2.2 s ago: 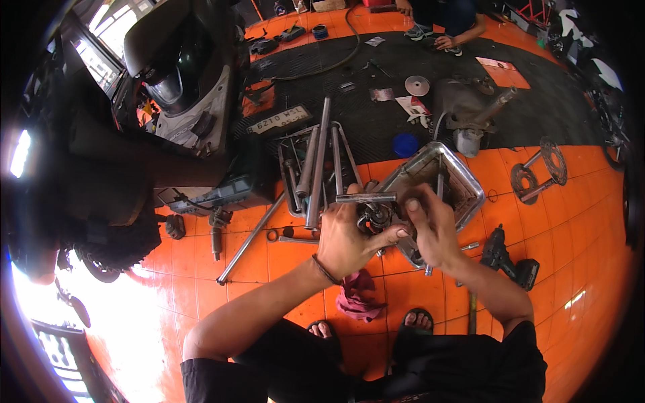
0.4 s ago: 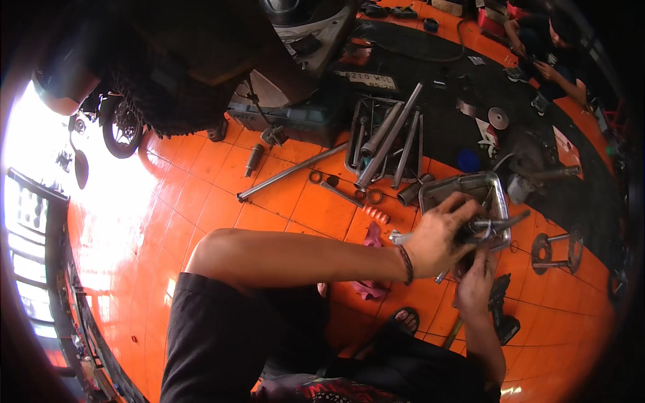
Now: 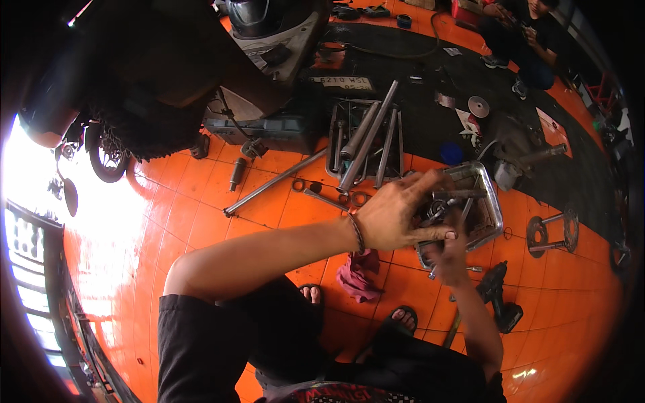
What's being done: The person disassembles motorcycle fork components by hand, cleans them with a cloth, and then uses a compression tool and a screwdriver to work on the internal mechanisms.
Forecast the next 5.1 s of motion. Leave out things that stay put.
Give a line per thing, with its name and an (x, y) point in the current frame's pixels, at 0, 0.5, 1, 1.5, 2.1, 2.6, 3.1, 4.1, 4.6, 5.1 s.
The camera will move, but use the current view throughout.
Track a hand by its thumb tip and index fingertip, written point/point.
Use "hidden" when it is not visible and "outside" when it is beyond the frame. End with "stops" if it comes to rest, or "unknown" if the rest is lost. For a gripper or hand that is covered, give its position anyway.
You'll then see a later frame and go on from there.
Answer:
motorcycle fork leg: (431, 222) (402, 225) (398, 228) (406, 220) (362, 199) (384, 214) (396, 247) (397, 259) (402, 256) (441, 278)
T-handle compression tool: (450, 199) (443, 178) (436, 187) (465, 155) (353, 143) (384, 164) (418, 210) (475, 260) (478, 260) (497, 282)
red cloth rag: (359, 276) (359, 276) (359, 276) (359, 276) (367, 255) (377, 257) (359, 268) stops
left hand: (448, 240)/(447, 194) (401, 216)/(403, 196) (409, 224)/(413, 206) (444, 249)/(434, 200) (395, 208)/(383, 179) (412, 224)/(407, 190) (400, 272)/(419, 251) (451, 287)/(463, 274) (463, 287)/(471, 277) (462, 306)/(471, 281)
right hand: (425, 238)/(428, 214) (397, 223)/(395, 219) (401, 228)/(400, 229) (377, 241)/(377, 229) (376, 274)/(370, 264) (392, 256)/(396, 243) (449, 240)/(421, 226) unknown

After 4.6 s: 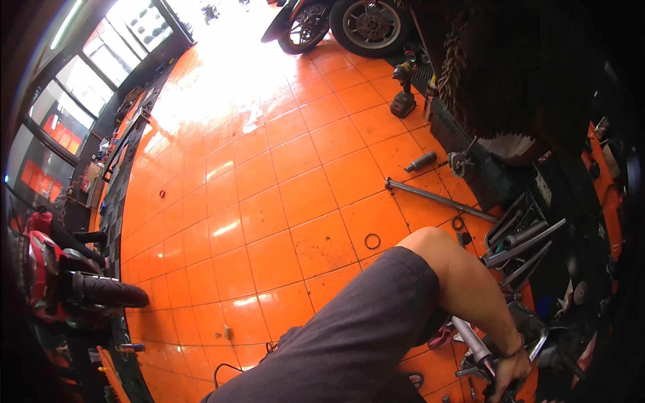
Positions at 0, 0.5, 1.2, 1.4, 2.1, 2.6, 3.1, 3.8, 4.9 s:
motorcycle fork leg: (480, 353) (484, 388) (506, 382) (500, 386) (515, 373) (504, 384) (498, 383) (497, 388) (498, 375)
T-handle compression tool: (509, 397) outside outside outside (530, 389) (516, 401) (502, 400) outside outside
left hand: outside/(494, 402) outside (499, 396)/(514, 386) (491, 400)/(505, 390) (506, 391)/(519, 378) (494, 397)/(508, 389) (486, 394)/(499, 390) (482, 396)/(488, 395) (493, 395)/(506, 384)

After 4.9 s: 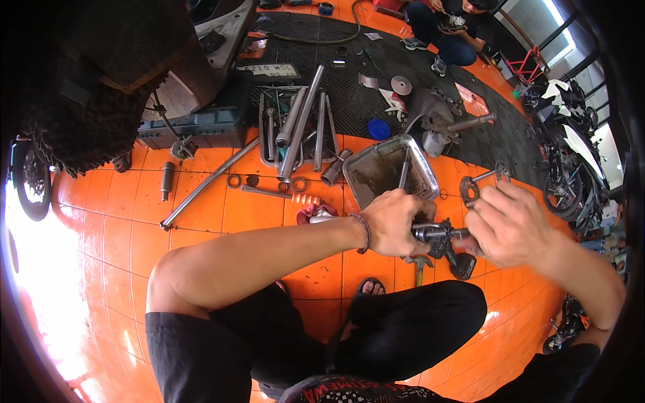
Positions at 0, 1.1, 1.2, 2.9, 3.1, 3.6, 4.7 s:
motorcycle fork leg: (398, 230) (383, 221) (380, 220) (391, 218) (402, 191) (381, 228) (410, 193)
T-handle compression tool: (453, 234) (454, 220) (454, 219) (428, 217) (430, 189) (415, 217) (439, 190)
left hand: (421, 243)/(418, 224) (421, 232)/(418, 212) (421, 233)/(418, 212) (407, 240)/(408, 220) (424, 203)/(415, 178) (388, 254)/(401, 238) (433, 199)/(421, 181)
right hand: (459, 237)/(484, 233) (473, 222)/(483, 199) (472, 225)/(481, 201) (445, 221)/(464, 204) (444, 178)/(465, 204) (443, 232)/(450, 214) (460, 188)/(476, 220)

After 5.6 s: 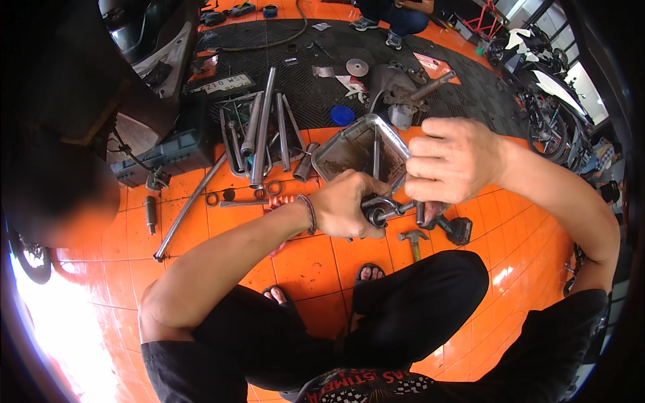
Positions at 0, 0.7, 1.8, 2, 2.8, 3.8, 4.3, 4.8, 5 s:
motorcycle fork leg: (367, 212) (362, 189) (317, 207) (314, 203) (290, 185) (296, 193) (304, 197) (316, 155) (326, 156)
T-handle compression tool: (407, 208) (397, 177) (411, 177) (402, 163) (270, 168) (273, 183) (280, 188) (320, 129) (335, 128)
left hand: (380, 233)/(384, 211) (378, 204)/(375, 184) (393, 193)/(377, 178) (386, 183)/(371, 166) (313, 181)/(296, 174) (320, 199)/(306, 185) (325, 199)/(313, 181) (340, 157)/(330, 127) (346, 163)/(332, 143)
right hand: (419, 209)/(425, 179) (430, 198)/(409, 155) (417, 183)/(436, 158) (407, 173)/(427, 144) (328, 188)/(335, 178) (340, 185)/(346, 174) (322, 200)/(318, 170) (339, 161)/(344, 151) (362, 136)/(359, 145)

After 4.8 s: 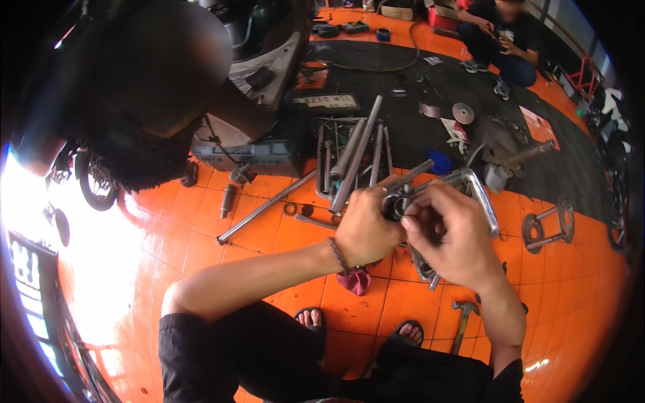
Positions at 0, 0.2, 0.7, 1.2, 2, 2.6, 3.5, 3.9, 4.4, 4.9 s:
motorcycle fork leg: (393, 210) (403, 213) (350, 259) (317, 230) (350, 257) (371, 272) (371, 249) (379, 269) (387, 272) (389, 255)
T-handle compression tool: (405, 183) (420, 186) (290, 270) (214, 176) (343, 223) (391, 245) (389, 227) (388, 260) (411, 262) (419, 234)
red cloth rag: (355, 281) (355, 281) (363, 267) (343, 273) (405, 233) (369, 250) (409, 246) (408, 260) (354, 262) (319, 264)
left hand: (416, 219)/(416, 184) (421, 226)/(413, 201) (350, 286)/(351, 258) (289, 185)/(291, 184) (381, 265)/(360, 256) (378, 297)/(391, 271) (389, 259)/(376, 233) (397, 281)/(385, 256) (394, 292)/(398, 258) (398, 274)/(401, 241)
right hand: (411, 227)/(418, 218) (444, 204)/(439, 211) (374, 273)/(373, 254) (361, 267)/(365, 263) (424, 210)/(419, 194) (385, 287)/(388, 253) (451, 225)/(448, 207) (425, 260)/(429, 230) (411, 280)/(397, 267) (403, 260)/(420, 243)

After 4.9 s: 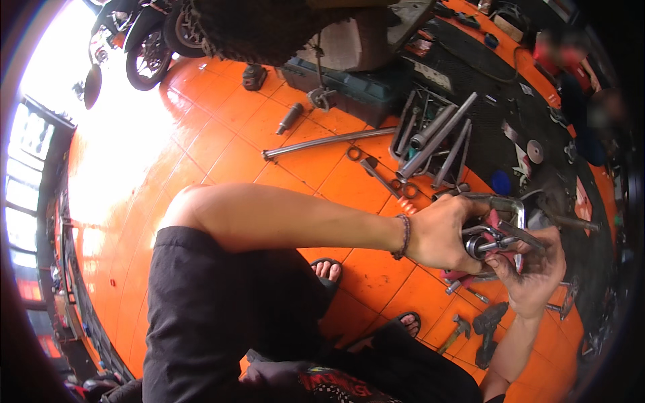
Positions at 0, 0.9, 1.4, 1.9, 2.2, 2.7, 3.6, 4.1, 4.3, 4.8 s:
motorcycle fork leg: (472, 245) (455, 228) (465, 232) (464, 244) (468, 251) (464, 259) (437, 223) (427, 209) (414, 195) (440, 205)
T-handle compression tool: (506, 239) (480, 206) (491, 222) (493, 256) (496, 269) (482, 279) (412, 148) (395, 107) (376, 72) (444, 35)
red cloth rag: (488, 230) (465, 250) (475, 253) (504, 247) (509, 246) (496, 251) (411, 266) (383, 268) (402, 250) (385, 223)
left hand: (474, 267)/(485, 236) (454, 256)/(471, 239) (471, 261)/(483, 233) (486, 256)/(477, 226) (482, 268)/(479, 236) (473, 279)/(477, 241) (440, 226)/(442, 189) (430, 167)/(423, 159) (403, 96)/(412, 104) (454, 87)/(459, 113)
right hand: (490, 255)/(507, 247) (478, 240)/(487, 223) (484, 252)/(493, 234) (488, 264)/(494, 252) (523, 267)/(517, 253) (493, 272)/(500, 252) (439, 248)/(443, 240) (391, 272)/(403, 260) (402, 254)/(415, 241) (366, 276)/(368, 251)

